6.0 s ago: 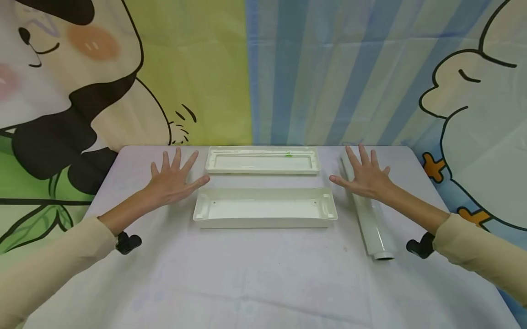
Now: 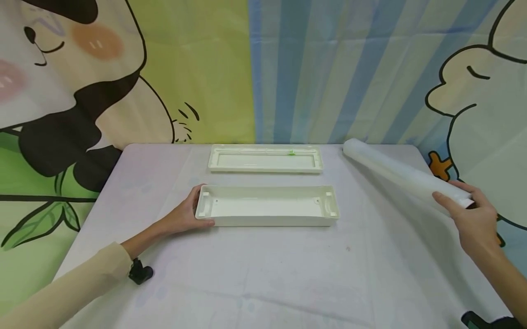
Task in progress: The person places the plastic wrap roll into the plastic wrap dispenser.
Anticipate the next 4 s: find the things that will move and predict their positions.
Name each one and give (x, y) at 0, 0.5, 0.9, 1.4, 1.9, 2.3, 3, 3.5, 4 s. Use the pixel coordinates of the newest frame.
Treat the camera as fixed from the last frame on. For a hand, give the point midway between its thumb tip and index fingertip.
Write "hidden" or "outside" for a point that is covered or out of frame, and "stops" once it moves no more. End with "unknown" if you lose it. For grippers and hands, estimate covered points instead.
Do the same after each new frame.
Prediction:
plastic wrap roll: (404, 174) (409, 174) (405, 173) (389, 171) (350, 175) (326, 179) (287, 194) (273, 196) (269, 199)
right hand: (443, 189) (449, 184) (460, 178) (451, 172) (410, 173) (381, 174) (340, 179) (322, 181) (315, 183)

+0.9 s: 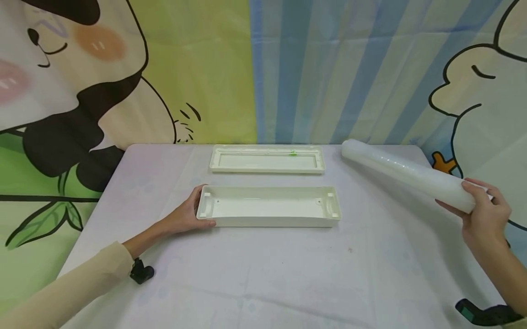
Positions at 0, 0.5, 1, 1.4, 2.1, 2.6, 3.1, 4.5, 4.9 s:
plastic wrap roll: (408, 174) (391, 171) (352, 176) (327, 180) (288, 195) (274, 197) (270, 199) stops
right hand: (464, 179) (455, 174) (413, 174) (383, 175) (342, 180) (324, 182) (316, 184) (308, 197) (308, 199)

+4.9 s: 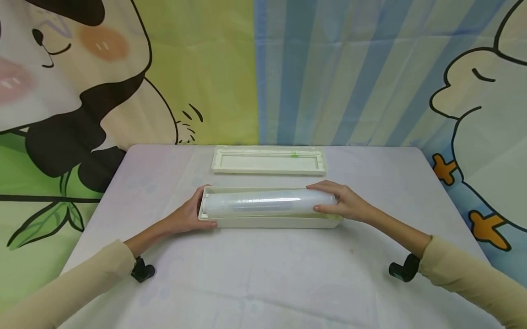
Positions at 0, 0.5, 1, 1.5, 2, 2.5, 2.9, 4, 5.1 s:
right hand: (310, 200) (310, 200) (307, 205) (307, 204) (308, 205) (319, 172) (318, 156) (313, 160) (317, 158)

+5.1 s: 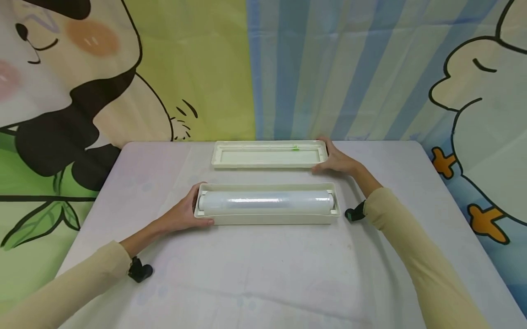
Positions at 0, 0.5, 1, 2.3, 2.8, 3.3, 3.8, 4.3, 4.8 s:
white dispenser lid with green label: (270, 155) (271, 154) (271, 156) (268, 163) (267, 169) (266, 168) (265, 168) (270, 169) (270, 170)
left hand: (209, 203) (208, 203) (208, 204) (209, 203) (199, 182) (207, 165) (205, 169) stops
right hand: (314, 153) (314, 153) (315, 154) (320, 161) (321, 166) (322, 166) (322, 164) (333, 148) (327, 155)

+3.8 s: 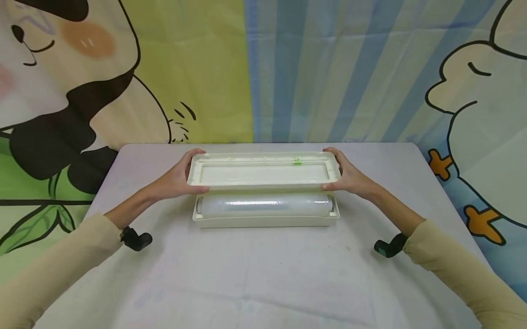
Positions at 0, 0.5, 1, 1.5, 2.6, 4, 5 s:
white dispenser lid with green label: (264, 171) (269, 171) (269, 173) (270, 170) (266, 175) (269, 168) (266, 200)
left hand: (203, 171) (206, 171) (207, 172) (206, 148) (206, 167) (204, 168) (209, 214)
right hand: (321, 166) (331, 150) (326, 158) (329, 154) (330, 156) (330, 171) (317, 212)

